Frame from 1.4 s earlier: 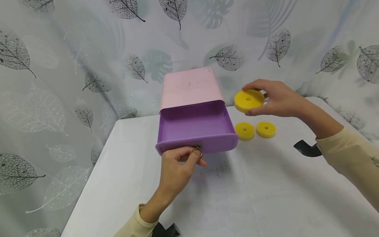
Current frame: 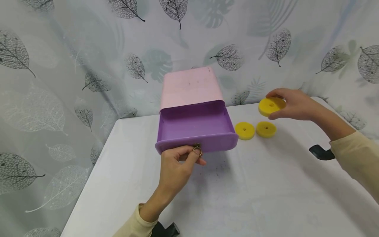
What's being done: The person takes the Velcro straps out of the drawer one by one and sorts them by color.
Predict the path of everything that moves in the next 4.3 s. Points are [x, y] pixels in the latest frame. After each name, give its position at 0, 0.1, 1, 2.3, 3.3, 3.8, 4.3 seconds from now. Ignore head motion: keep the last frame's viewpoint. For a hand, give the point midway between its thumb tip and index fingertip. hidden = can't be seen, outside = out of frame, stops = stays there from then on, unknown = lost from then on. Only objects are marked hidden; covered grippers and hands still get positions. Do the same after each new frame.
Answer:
large yellow Velcro roll: [271, 107] [272, 107] [280, 113] [287, 123] stops
purple plastic drawer: [196, 130] [196, 130] [196, 130] [196, 130] [195, 125] [193, 117] [192, 110]
left hand: [203, 153] [203, 153] [202, 154] [202, 153] [201, 143] [199, 128] [200, 121]
right hand: [269, 107] [270, 107] [279, 113] [288, 123] [288, 127] stops

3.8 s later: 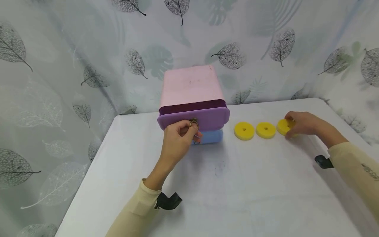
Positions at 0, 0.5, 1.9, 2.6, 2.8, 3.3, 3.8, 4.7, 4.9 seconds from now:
blue plastic drawer: [204, 138] [204, 138] [204, 138] [199, 138] [199, 139] [200, 144] [200, 147] [200, 152] [200, 153]
left hand: [199, 129] [200, 121] [196, 147] [201, 147] [200, 148] [201, 156] [202, 161] [202, 172] [201, 173]
right hand: [289, 128] [289, 128] [289, 127] [267, 108] [255, 112] [232, 122] [224, 127] [211, 140] [210, 144]

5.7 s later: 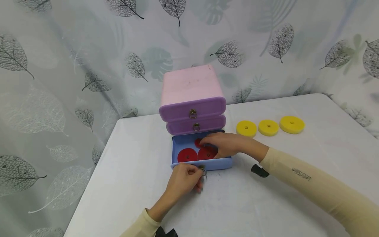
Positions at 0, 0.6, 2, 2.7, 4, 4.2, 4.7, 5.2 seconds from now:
large red Velcro roll: [207, 153] [208, 150] [213, 143] [220, 140] [243, 138] [245, 139] [249, 141] [250, 146]
right hand: [207, 155] [207, 152] [212, 145] [219, 142] [243, 139] [245, 141] [249, 143] [250, 147]

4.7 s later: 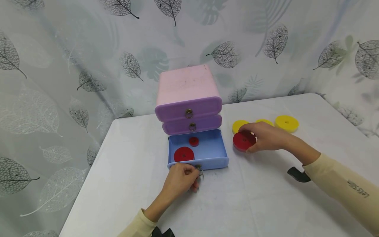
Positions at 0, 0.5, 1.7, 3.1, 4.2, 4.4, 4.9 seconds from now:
large red Velcro roll: [244, 141] [245, 145] [243, 149] stops
right hand: [245, 142] [246, 146] [234, 140] [189, 154] stops

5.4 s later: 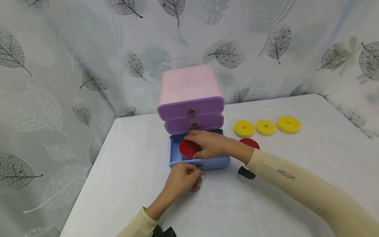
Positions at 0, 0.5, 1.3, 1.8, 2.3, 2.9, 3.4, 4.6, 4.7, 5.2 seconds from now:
large red Velcro roll: [190, 148] [192, 146] [201, 142] [211, 138] [220, 137] [232, 136] [241, 135] [263, 136] [265, 136] [272, 140]
right hand: [190, 149] [192, 148] [202, 145] [211, 140] [219, 137] [232, 138] [242, 137] [264, 138] [265, 138] [272, 141]

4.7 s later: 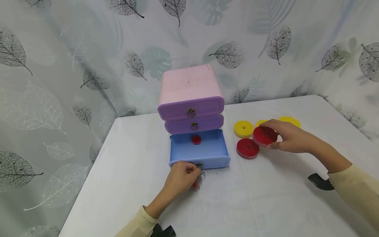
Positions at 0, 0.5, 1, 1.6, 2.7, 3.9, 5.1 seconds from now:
large red Velcro roll: [265, 136] [272, 140] [273, 145] stops
small red Velcro roll: [196, 140] [196, 140] [196, 140] [196, 140] [196, 140] hidden [202, 148]
right hand: [265, 138] [272, 142] [272, 146] [273, 146] [209, 144] [193, 147] [201, 151]

